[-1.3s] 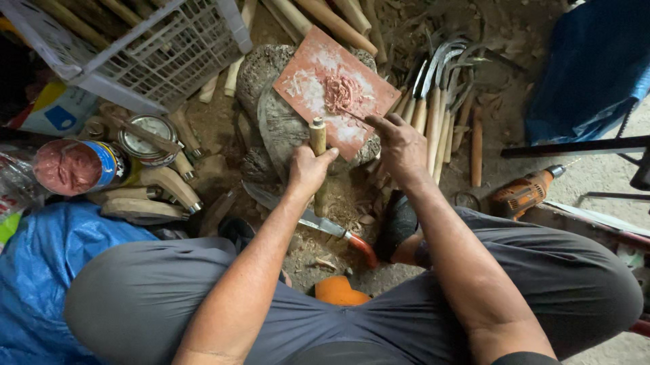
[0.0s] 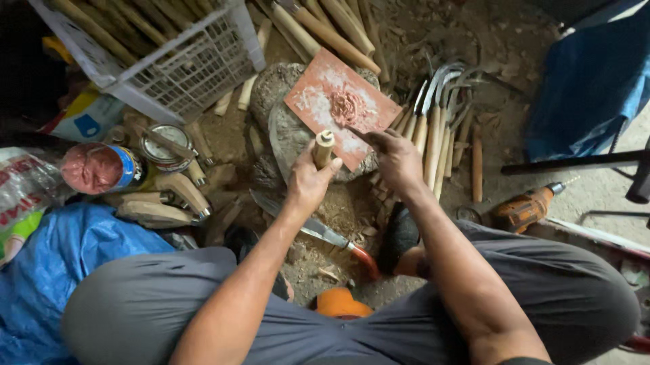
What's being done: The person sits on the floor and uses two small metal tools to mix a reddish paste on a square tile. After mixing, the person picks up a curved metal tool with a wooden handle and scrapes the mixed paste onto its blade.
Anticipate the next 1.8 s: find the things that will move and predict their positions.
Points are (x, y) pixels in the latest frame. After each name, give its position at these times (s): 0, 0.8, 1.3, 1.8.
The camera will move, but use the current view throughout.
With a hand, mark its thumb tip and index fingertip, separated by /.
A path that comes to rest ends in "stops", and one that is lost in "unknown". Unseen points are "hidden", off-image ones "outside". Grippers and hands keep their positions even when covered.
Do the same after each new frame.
wooden handle with metal ferrule: (322, 155) (316, 147) (321, 147) (323, 139)
thin metal spatula: (360, 134) (367, 145) (359, 155) (376, 157)
left hand: (340, 162)/(328, 145) (329, 146)/(320, 131) (332, 151)/(321, 129) (339, 146)/(321, 136)
right hand: (377, 142)/(368, 131) (390, 172)/(383, 145) (372, 185)/(369, 158) (410, 181)/(396, 159)

